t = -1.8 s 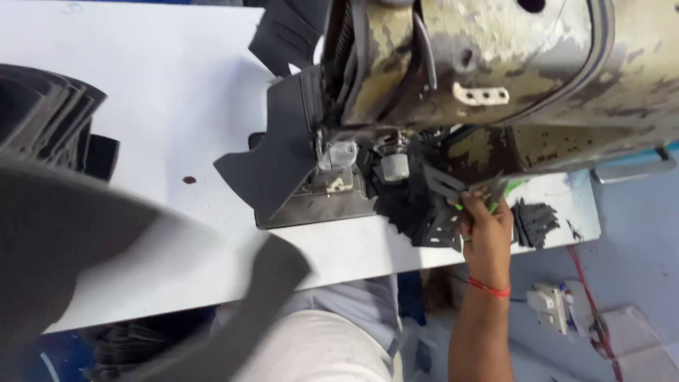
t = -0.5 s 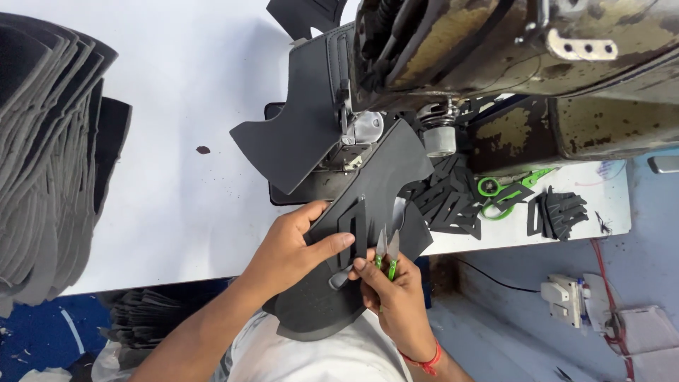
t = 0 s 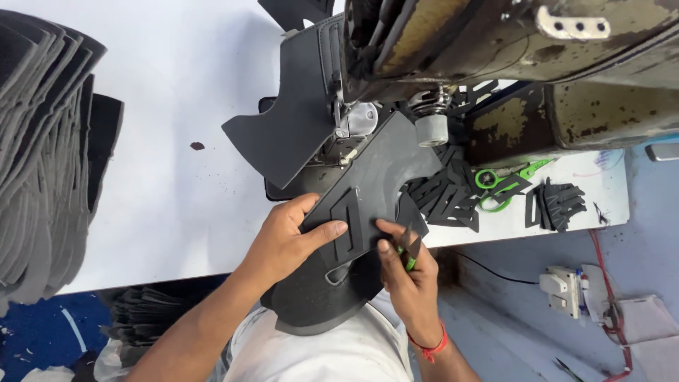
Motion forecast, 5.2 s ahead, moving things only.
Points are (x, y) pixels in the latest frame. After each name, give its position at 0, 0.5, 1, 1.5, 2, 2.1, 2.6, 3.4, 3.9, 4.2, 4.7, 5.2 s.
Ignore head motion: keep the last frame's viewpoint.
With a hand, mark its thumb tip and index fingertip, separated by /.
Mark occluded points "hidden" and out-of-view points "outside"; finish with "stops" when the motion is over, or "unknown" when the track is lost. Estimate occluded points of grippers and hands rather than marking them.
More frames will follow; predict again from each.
green thread snips: (406, 253) (405, 249) (391, 249) (389, 234) (372, 204) (373, 198) (376, 164) (373, 142) (511, 176) (422, 290) (357, 256) (355, 242)
black shoe upper: (297, 98) (297, 98) (297, 98) (297, 98) (297, 98) (297, 98) (297, 98) (297, 98) (297, 98) (297, 98) (297, 98) (233, 95)
black shoe upper: (350, 228) (348, 227) (349, 225) (334, 210) (311, 188) (311, 182) (306, 171) (308, 142) (305, 112) (312, 98) (285, 85) (285, 85)
small black slotted patch: (346, 224) (344, 223) (345, 222) (334, 204) (320, 168) (319, 163) (318, 124) (313, 93) (282, 83) (296, 67) (255, 54) (255, 54)
left hand: (342, 226)/(339, 217) (341, 225)/(334, 216) (341, 225)/(327, 203) (333, 173)/(324, 156) (322, 132)/(316, 137) (320, 126)/(313, 131) (325, 120)/(310, 87) (322, 111)/(309, 45) (304, 114)/(290, 78) (309, 95)/(291, 55) (188, 12)/(186, 11) (226, 39)/(234, 32)
right hand: (384, 245)/(380, 225) (379, 240)/(374, 226) (361, 247)/(358, 226) (355, 229)/(351, 203) (339, 201)/(338, 175) (339, 194)/(338, 169) (340, 162)/(335, 148) (343, 132)/(355, 129) (475, 148)/(494, 148) (382, 284)/(394, 276) (323, 264)/(329, 250) (331, 239)/(333, 233)

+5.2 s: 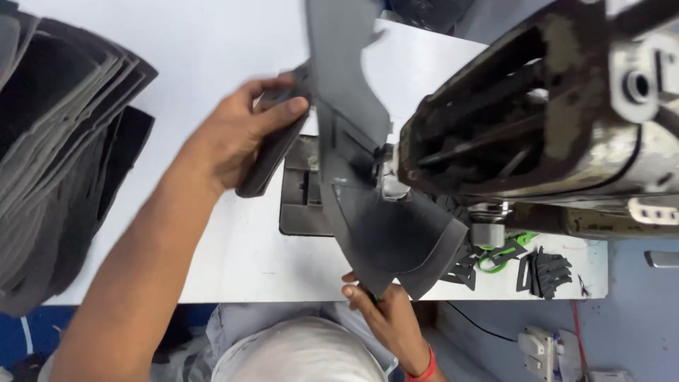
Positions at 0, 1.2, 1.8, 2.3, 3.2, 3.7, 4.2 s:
green thread snips: (368, 294) (293, 257) (432, 227) (435, 219) (421, 215) (473, 260) (420, 252)
black shoe upper: (274, 138) (225, 35) stops
black shoe upper: (359, 170) (359, 170) (362, 214) (366, 203) (375, 165) (316, 193) (354, 212)
small black slotted patch: (352, 146) (352, 146) (363, 202) (369, 193) (382, 149) (366, 201) hidden
left hand: (297, 107)/(295, 91) (203, 102)/(237, 69) (374, 218)/(359, 177) (376, 212)/(363, 166) (372, 191)/(363, 121) (357, 259)/(339, 287) (353, 214)/(337, 162)
right hand: (346, 289)/(347, 280) (277, 258)/(280, 239) (406, 214)/(411, 206) (405, 208)/(405, 201) (398, 196)/(399, 187) (450, 235)/(460, 215) (393, 237)/(407, 203)

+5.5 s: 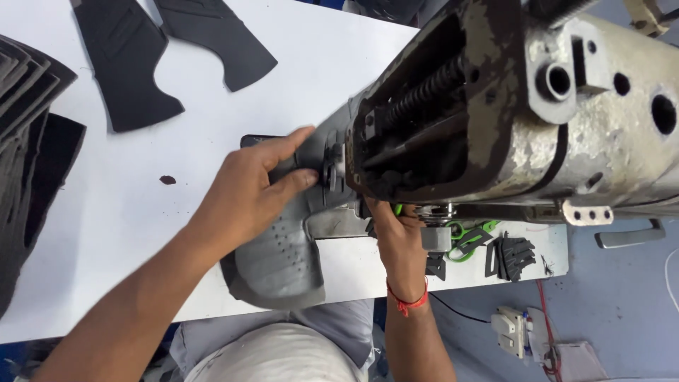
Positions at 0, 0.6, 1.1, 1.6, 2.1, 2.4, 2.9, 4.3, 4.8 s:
green thread snips: (399, 210) (408, 223) (418, 236) (369, 257) (388, 233) (391, 223) (393, 206) hidden hidden
black shoe upper: (308, 202) (288, 177) (326, 180) (321, 192) (318, 186) (316, 177) (314, 149) (352, 91) (352, 91)
small black slotted patch: hidden hidden (317, 197) (335, 219) (338, 208) (337, 192) (335, 145) (340, 118) (340, 118)
left hand: (320, 180)/(313, 126) (326, 135)/(354, 104) (327, 225)/(316, 199) (311, 196)/(309, 187) (312, 228)/(298, 162) (312, 209)/(304, 146) (311, 166)/(310, 100) outside outside
right hand: (375, 212)/(368, 187) (418, 157)/(430, 133) (388, 227)/(398, 212) (340, 256)/(346, 246) (362, 230)/(368, 206) (366, 213)/(368, 208) (372, 190)/(370, 201) (421, 135)/(427, 130) (451, 161)/(463, 154)

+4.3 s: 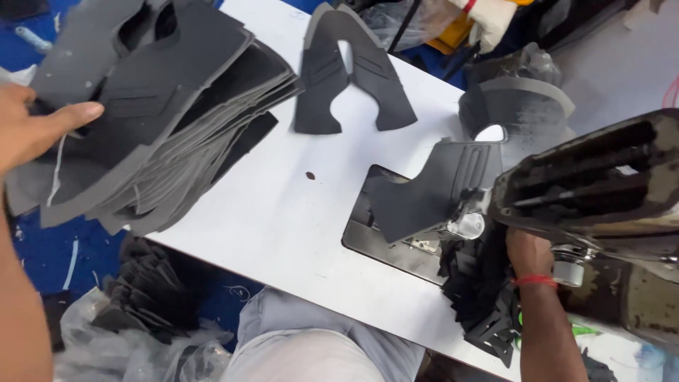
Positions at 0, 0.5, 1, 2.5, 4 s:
green thread snips: hidden hidden (642, 363) (462, 364) (460, 341)
black shoe upper: (117, 90) (108, 99) hidden (419, 321) (430, 302)
small black slotted patch: hidden hidden (650, 339) (429, 311) (426, 300)
left hand: (84, 116)/(25, 107) (76, 120)/(26, 125) unknown
right hand: (512, 221)/(518, 219) (554, 244)/(569, 242) (611, 323)/(614, 323) (442, 345)/(447, 328) (428, 326)/(435, 303)

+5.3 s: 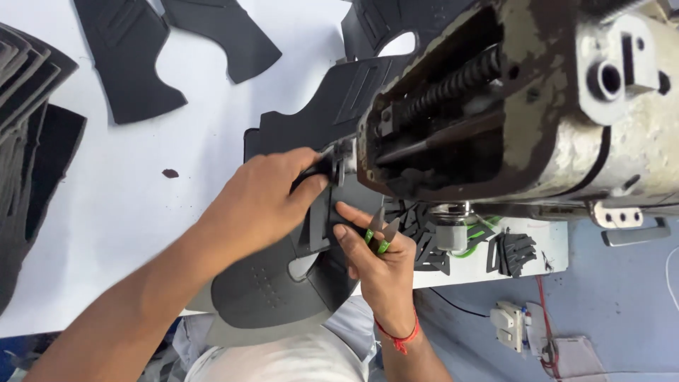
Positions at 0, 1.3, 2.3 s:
green thread snips: (380, 233) (380, 206) (364, 338)
black shoe upper: (308, 249) (301, 206) (340, 204)
small black slotted patch: (321, 218) (325, 157) (302, 161)
left hand: (324, 184)/(317, 178) (324, 178)/(323, 118) (318, 185)/(285, 169)
right hand: (342, 231)/(340, 207) (348, 189)/(343, 195) (332, 331)/(338, 321)

